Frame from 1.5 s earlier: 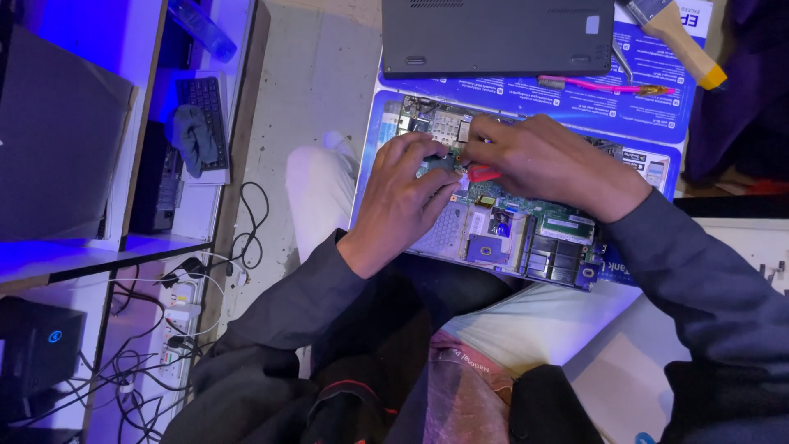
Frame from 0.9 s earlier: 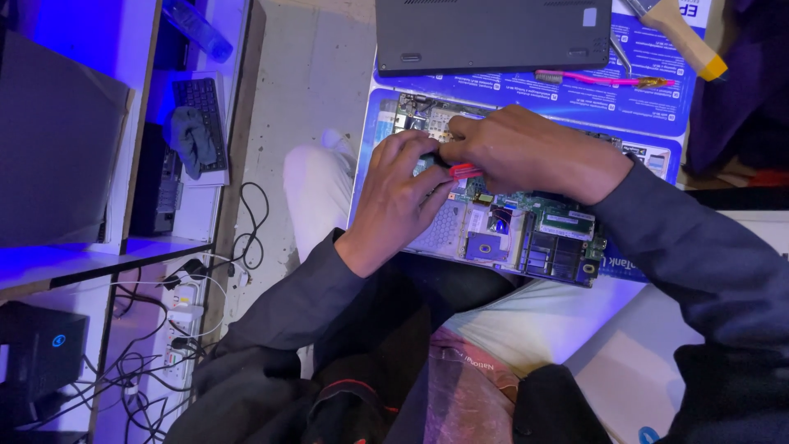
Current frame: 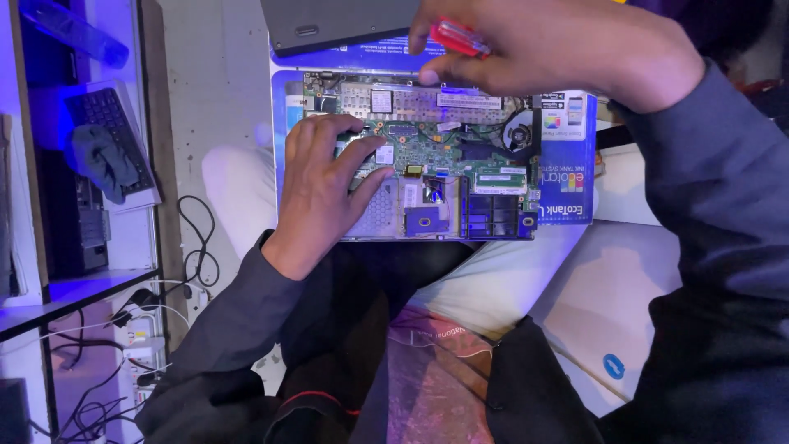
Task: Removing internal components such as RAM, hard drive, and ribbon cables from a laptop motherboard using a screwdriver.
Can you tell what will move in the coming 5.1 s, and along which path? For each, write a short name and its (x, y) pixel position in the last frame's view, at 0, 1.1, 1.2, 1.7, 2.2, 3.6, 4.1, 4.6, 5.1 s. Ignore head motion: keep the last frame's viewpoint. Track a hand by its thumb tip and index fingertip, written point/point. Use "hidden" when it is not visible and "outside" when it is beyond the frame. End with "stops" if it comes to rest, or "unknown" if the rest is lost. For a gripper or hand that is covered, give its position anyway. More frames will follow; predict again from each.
red-handled long screwdriver: (454, 42) (651, 137) (647, 140) (619, 187) (603, 194) (599, 204) (608, 207) (606, 218) (622, 242)
small wireless card with white label: (385, 154) (386, 137) (377, 118) (542, 5) outside hidden hidden hidden hidden
left hand: (391, 164)/(380, 140) (374, 129)/(375, 132) (367, 108)/(364, 108) (580, 12)/outside outside unknown
right hand: (438, 75)/(426, 35) (604, 126)/(584, 110) (610, 124)/(586, 106) (655, 131)/(611, 123) (667, 145)/(630, 132) (658, 159)/(624, 146) (665, 153)/(634, 145) (689, 153)/(651, 136) (706, 175)/(676, 163)

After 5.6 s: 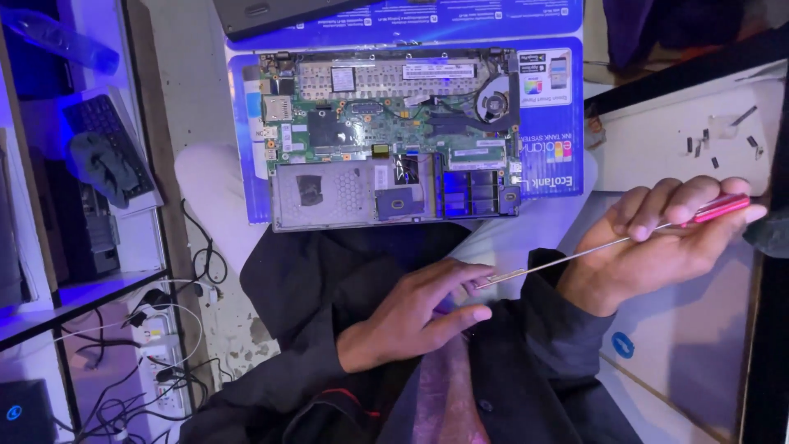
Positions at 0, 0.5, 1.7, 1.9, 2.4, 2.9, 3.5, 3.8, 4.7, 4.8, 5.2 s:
red-handled long screwdriver: (610, 243) (584, 260) (563, 231) (552, 225) (538, 212) (577, 40) (424, 56) (429, 51) (428, 84) (425, 81) (409, 85)
thin black antenna wires: (413, 102) (413, 102) (413, 102) (413, 102) (413, 102) (421, 93) (421, 97) (428, 89) (432, 87) (430, 85) (421, 79)
left hand: (487, 307)/(498, 269) (465, 287)/(487, 277) (436, 281)/(461, 258) (415, 275)/(438, 254) (395, 260)/(403, 234) (409, 98)/(416, 92) (410, 97)/(408, 100) (417, 79)/(414, 87) (397, 68)/(434, 63) (395, 73)/(434, 59) (394, 84)/(426, 60)
right hand: (752, 217)/(721, 186) (712, 252)/(677, 230) (627, 203)/(588, 201) (608, 199)/(585, 200) (597, 182)/(589, 187) (559, 95)/(558, 40) (445, 76)/(450, 67) (445, 78)/(457, 69) (450, 107)/(458, 89) (448, 105)/(448, 85) (442, 104)/(443, 98)

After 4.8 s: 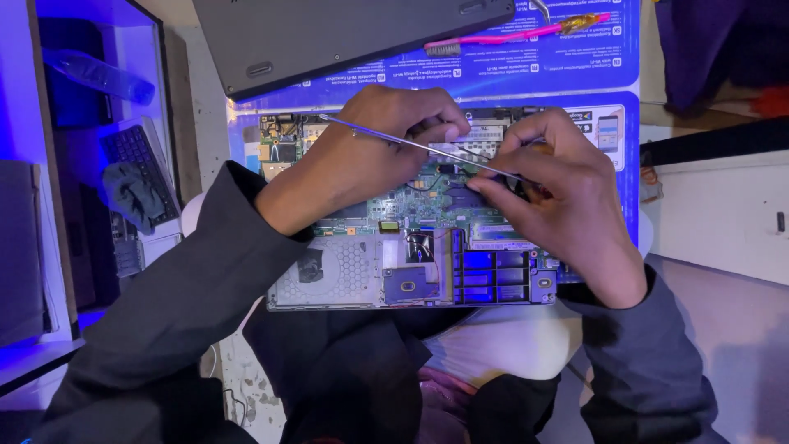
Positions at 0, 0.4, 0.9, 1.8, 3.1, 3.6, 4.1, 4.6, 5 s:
red-handled long screwdriver: (450, 155) (432, 158) (421, 149) (450, 142) (661, 97) (665, 98) (660, 104) (677, 109) (677, 122)
thin black antenna wires: (456, 160) (446, 154) (445, 160) (441, 159) (468, 141) (456, 135) (419, 131) (421, 148) (421, 148)
left hand: (416, 145)/(462, 134) (413, 159)/(452, 137) (441, 173)/(453, 146) (438, 173)/(457, 141) (457, 140)/(485, 128) (453, 144)/(471, 129) (415, 149)/(446, 117) (376, 316)/(370, 302) (501, 331)/(498, 325)
right hand: (477, 183)/(478, 161) (469, 182)/(472, 175) (465, 175)/(475, 173) (481, 162)/(487, 168) (621, 171)/(611, 188) (625, 171)/(609, 183) (625, 180)/(608, 169) (651, 175)/(633, 143) (663, 178)/(645, 167)

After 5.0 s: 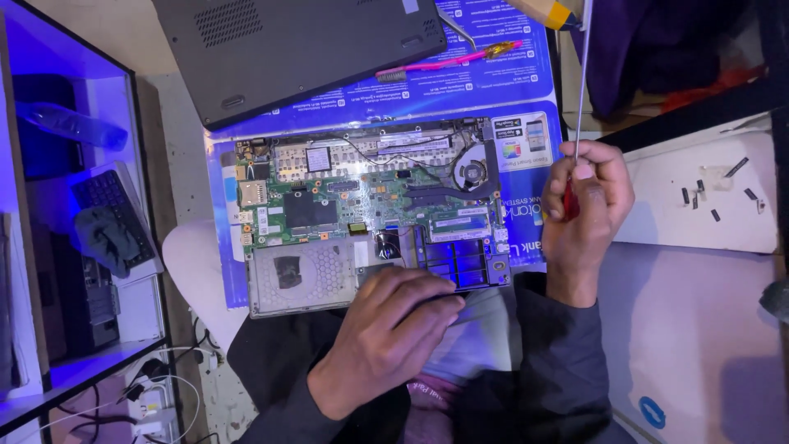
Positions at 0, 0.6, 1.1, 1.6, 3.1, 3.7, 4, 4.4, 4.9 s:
red-handled long screwdriver: (579, 117) (555, 104) (661, 202) (526, 122) (511, 142) (493, 160) (489, 161) (476, 179) (448, 215)
left hand: (457, 303)/(454, 298) (446, 256)/(441, 236) (439, 263)/(418, 222) (427, 248)/(391, 189) (422, 246)/(394, 190) (423, 245)/(394, 189) (422, 246)/(393, 190) (424, 246)/(395, 191) (405, 233)/(399, 179)
right hand: (577, 163)/(564, 157) (620, 178)/(618, 175) outside/(720, 183) (607, 86)/(606, 35) (590, 104)/(597, 61) (545, 126)/(562, 82) (532, 140)/(555, 98) (472, 161)/(500, 121) (468, 221)/(461, 213)

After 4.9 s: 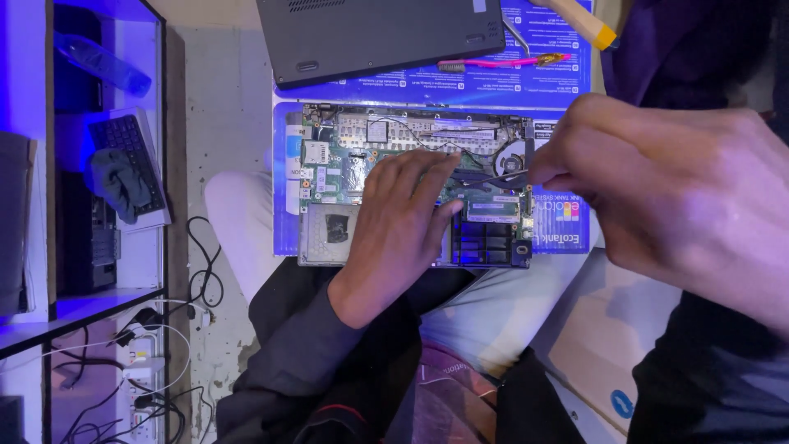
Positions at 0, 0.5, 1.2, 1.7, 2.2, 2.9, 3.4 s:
red-handled long screwdriver: (533, 171) (514, 163) (492, 180) (493, 183) (490, 146) (522, 163) (600, 179)
left hand: (460, 197)/(465, 149) (461, 182)/(495, 175) (485, 191)/(483, 188) (483, 200)/(483, 186) (495, 184)/(451, 179) (516, 183)/(496, 185) (539, 185)/(541, 191)
right hand: (548, 178)/(546, 170) (510, 154)/(559, 153) (534, 185)/(496, 149) (531, 189)/(505, 178) (488, 134)/(527, 143) (513, 140)/(574, 161) (645, 136)/(614, 156)

